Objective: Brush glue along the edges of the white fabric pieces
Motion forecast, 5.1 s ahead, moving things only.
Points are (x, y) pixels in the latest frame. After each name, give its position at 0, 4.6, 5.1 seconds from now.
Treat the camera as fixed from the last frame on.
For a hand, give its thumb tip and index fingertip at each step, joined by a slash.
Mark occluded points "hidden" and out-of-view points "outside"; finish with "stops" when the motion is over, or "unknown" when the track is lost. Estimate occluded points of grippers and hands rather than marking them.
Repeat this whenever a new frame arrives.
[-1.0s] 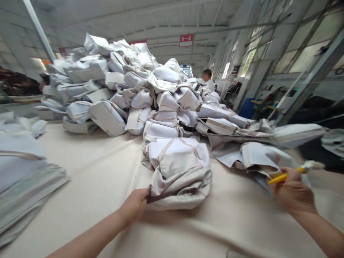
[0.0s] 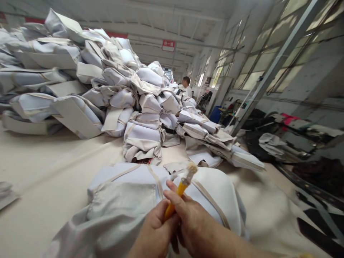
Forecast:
left hand: (182, 210)/(184, 208) outside unknown

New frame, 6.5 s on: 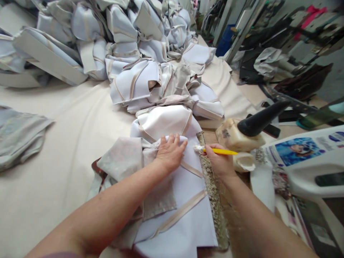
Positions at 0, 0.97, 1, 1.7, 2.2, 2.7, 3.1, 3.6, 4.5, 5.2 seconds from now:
yellow-handled glue brush: (216, 151) (214, 161) (214, 164) (221, 173) (228, 196) (228, 194) (233, 200) (235, 230) outside outside
white fabric bag piece with loose grey lining: (156, 192) (156, 192) (156, 192) (156, 192) (156, 192) (156, 192) (156, 192) (156, 192) (156, 192) (150, 222)
left hand: (183, 154)/(186, 142) (183, 152)/(186, 142) (183, 152)/(186, 142) (183, 152)/(186, 143) (203, 219)/(199, 202) (202, 230)/(198, 210) (201, 229)/(198, 210) (201, 229)/(198, 210) outside/(168, 242) (186, 149)/(175, 148)
right hand: (206, 148)/(205, 152) (205, 159)/(207, 168) (205, 161)/(208, 170) (209, 170)/(211, 178) (213, 187)/(218, 200) (215, 187)/(218, 198) (218, 193)/(219, 201) (218, 220)/(222, 233) (266, 250)/(259, 233) outside

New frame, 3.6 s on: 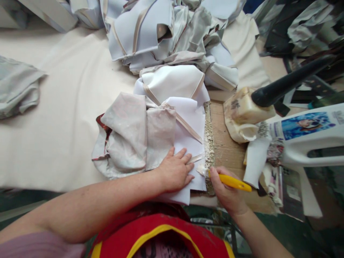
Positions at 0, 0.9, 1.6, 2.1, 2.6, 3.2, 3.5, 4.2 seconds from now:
yellow-handled glue brush: (225, 179) (265, 200) (314, 220) (233, 138) (224, 130) (225, 141) (229, 146) (230, 145)
white fabric bag piece with loose grey lining: (152, 145) (152, 145) (154, 175) (165, 153) stops
left hand: (194, 178)/(193, 166) (160, 200)/(165, 186) (197, 99)/(183, 102) (197, 143)/(200, 134) stops
right hand: (211, 172)/(212, 181) (249, 191)/(245, 182) (304, 208)/(286, 202) (227, 132)/(222, 136) (216, 122)/(214, 129) (218, 138)/(216, 144) (219, 143)/(216, 147) (217, 137)/(215, 143)

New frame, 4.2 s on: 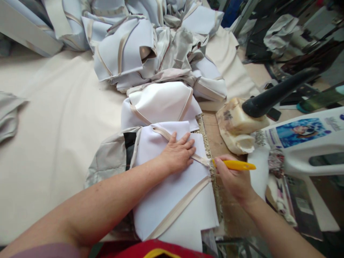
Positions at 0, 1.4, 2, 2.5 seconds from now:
yellow-handled glue brush: (230, 165) (239, 190) (248, 239) outside
left hand: (193, 160)/(196, 150) (193, 161)/(196, 151) (199, 224)/(200, 202) (198, 221)/(201, 201)
right hand: (214, 156)/(214, 162) (224, 182)/(222, 188) (231, 220)/(228, 227) (235, 242)/(233, 251)

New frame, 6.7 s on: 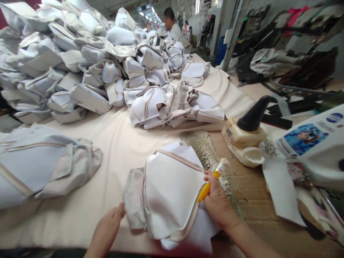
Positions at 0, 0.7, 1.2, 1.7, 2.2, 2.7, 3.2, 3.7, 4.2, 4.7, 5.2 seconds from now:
yellow-handled glue brush: (211, 183) (219, 181) (219, 179) (250, 167) (290, 153) (288, 172) (300, 174) (230, 148) (215, 141) (213, 138) (217, 147)
white fabric bag piece with cream panel: (171, 195) (179, 193) (177, 184) stops
left hand: (130, 204)/(130, 215) (153, 168)/(152, 169) (200, 178)/(201, 164) (193, 178)/(197, 166) (195, 179)/(197, 166) stops
right hand: (209, 190)/(203, 179) (216, 189)/(211, 178) (215, 186)/(210, 176) unknown

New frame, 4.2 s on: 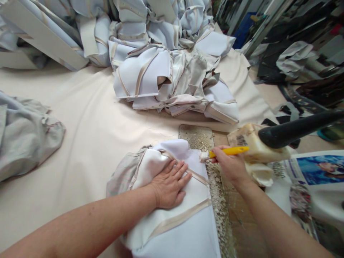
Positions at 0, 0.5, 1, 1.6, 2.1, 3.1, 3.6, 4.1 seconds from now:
yellow-handled glue brush: (226, 152) (224, 146) (227, 160) (234, 180) (234, 177) (238, 211) (243, 218) (261, 251)
right hand: (214, 150)/(213, 154) (215, 145)/(214, 149) (216, 159)/(215, 165) (219, 171)/(219, 179) (221, 172)/(219, 178) (221, 201)/(223, 214) (226, 207)/(225, 214) (234, 230)/(232, 239)

